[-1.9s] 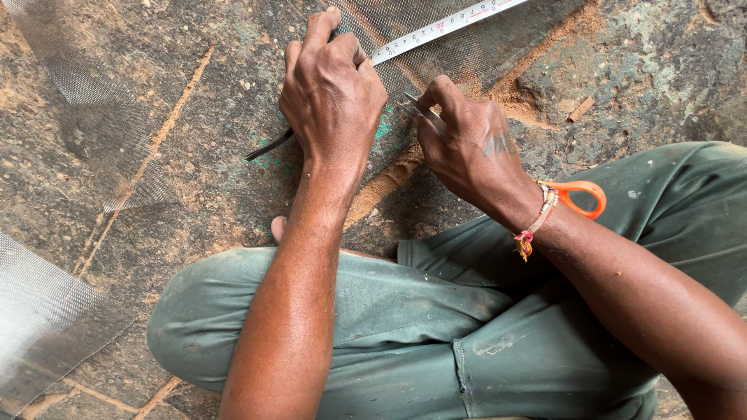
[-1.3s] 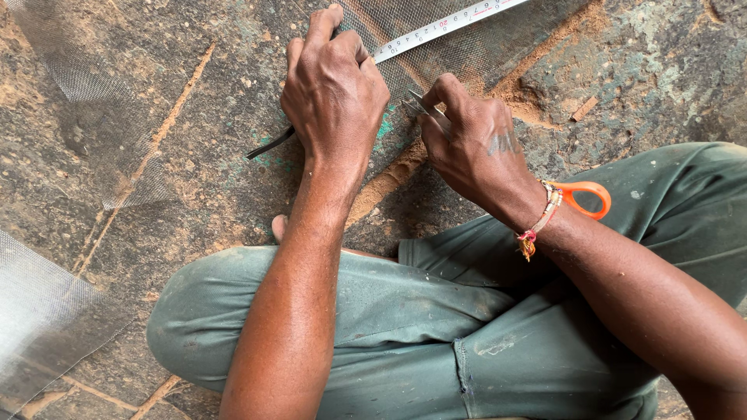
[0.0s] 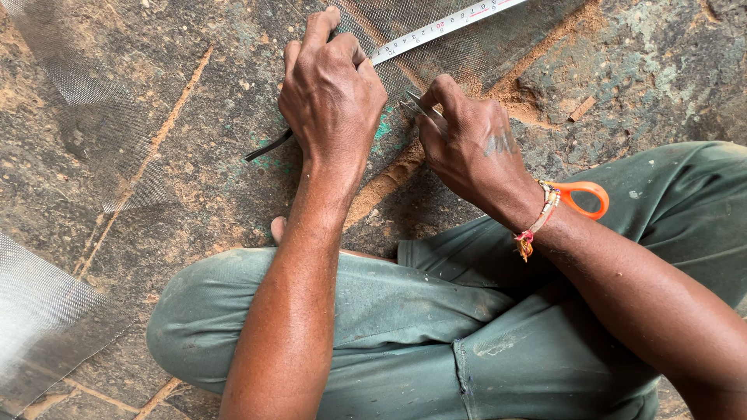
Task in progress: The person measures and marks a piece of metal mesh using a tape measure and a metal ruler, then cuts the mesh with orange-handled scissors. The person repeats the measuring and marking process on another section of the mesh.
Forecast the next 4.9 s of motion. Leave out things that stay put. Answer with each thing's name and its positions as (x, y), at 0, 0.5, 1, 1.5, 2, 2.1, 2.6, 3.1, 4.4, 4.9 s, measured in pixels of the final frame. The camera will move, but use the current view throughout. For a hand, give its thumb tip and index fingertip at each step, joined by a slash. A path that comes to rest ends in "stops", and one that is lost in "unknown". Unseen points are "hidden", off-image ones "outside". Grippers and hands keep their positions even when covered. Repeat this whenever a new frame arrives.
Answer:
orange-handled scissors: (505, 156) (505, 148) (497, 128) (497, 128) (497, 128) (497, 128) (497, 127) (497, 131) (505, 144) (507, 148)
right hand: (426, 119)/(428, 107) (423, 103)/(428, 96) (417, 87)/(424, 73) (418, 91)/(421, 73) (417, 89)/(420, 74) (416, 90)/(421, 75) (415, 91)/(419, 71) (416, 94)/(421, 78) (422, 110)/(428, 94) (422, 114)/(428, 101)

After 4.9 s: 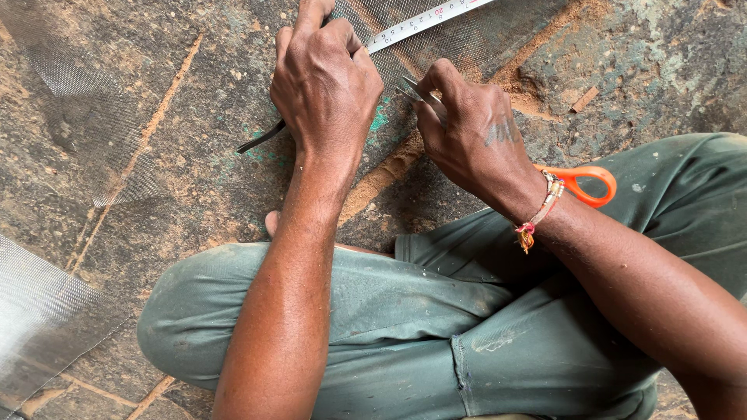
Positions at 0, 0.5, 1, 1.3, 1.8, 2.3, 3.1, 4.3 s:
right hand: (420, 106)/(427, 92) (424, 110)/(429, 93) (424, 109)/(429, 94) (424, 110)/(427, 95) (424, 108)/(426, 95) (412, 110)/(416, 107) (420, 109)/(426, 95) (417, 101)/(428, 99)

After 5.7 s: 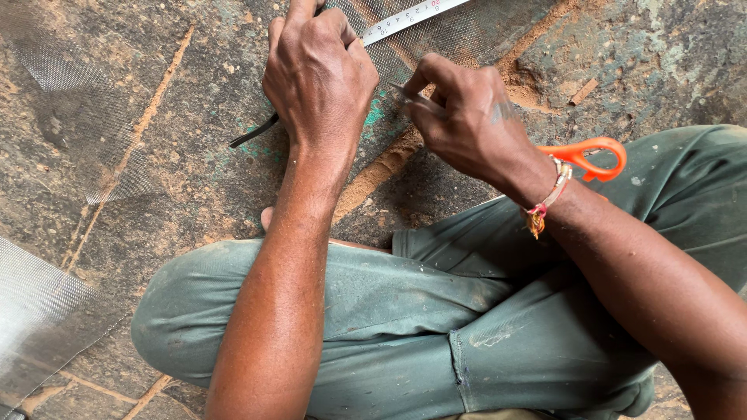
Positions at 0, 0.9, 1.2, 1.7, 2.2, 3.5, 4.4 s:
orange-handled scissors: (509, 128) (511, 130) (510, 131) (508, 128) (508, 127) (516, 138) (544, 132)
white and blue tape measure: (370, 35) (363, 34) (326, 45) (257, 67) (180, 91) stops
metal mesh sheet: (433, 30) (433, 30) (433, 30) (433, 30) (433, 30) (399, 61) (407, 57)
left hand: (341, 38)/(340, 50) (336, 31)/(333, 35) outside/(283, 23) outside/(151, 26) (374, 71)/(343, 61) (376, 59)/(371, 64) (386, 54)/(377, 62)
right hand: (407, 101)/(415, 94) (414, 96)/(424, 87) (412, 95)/(422, 86) (412, 92)/(423, 86) (412, 92)/(422, 84) (420, 97)/(430, 87) (438, 92)/(446, 80)

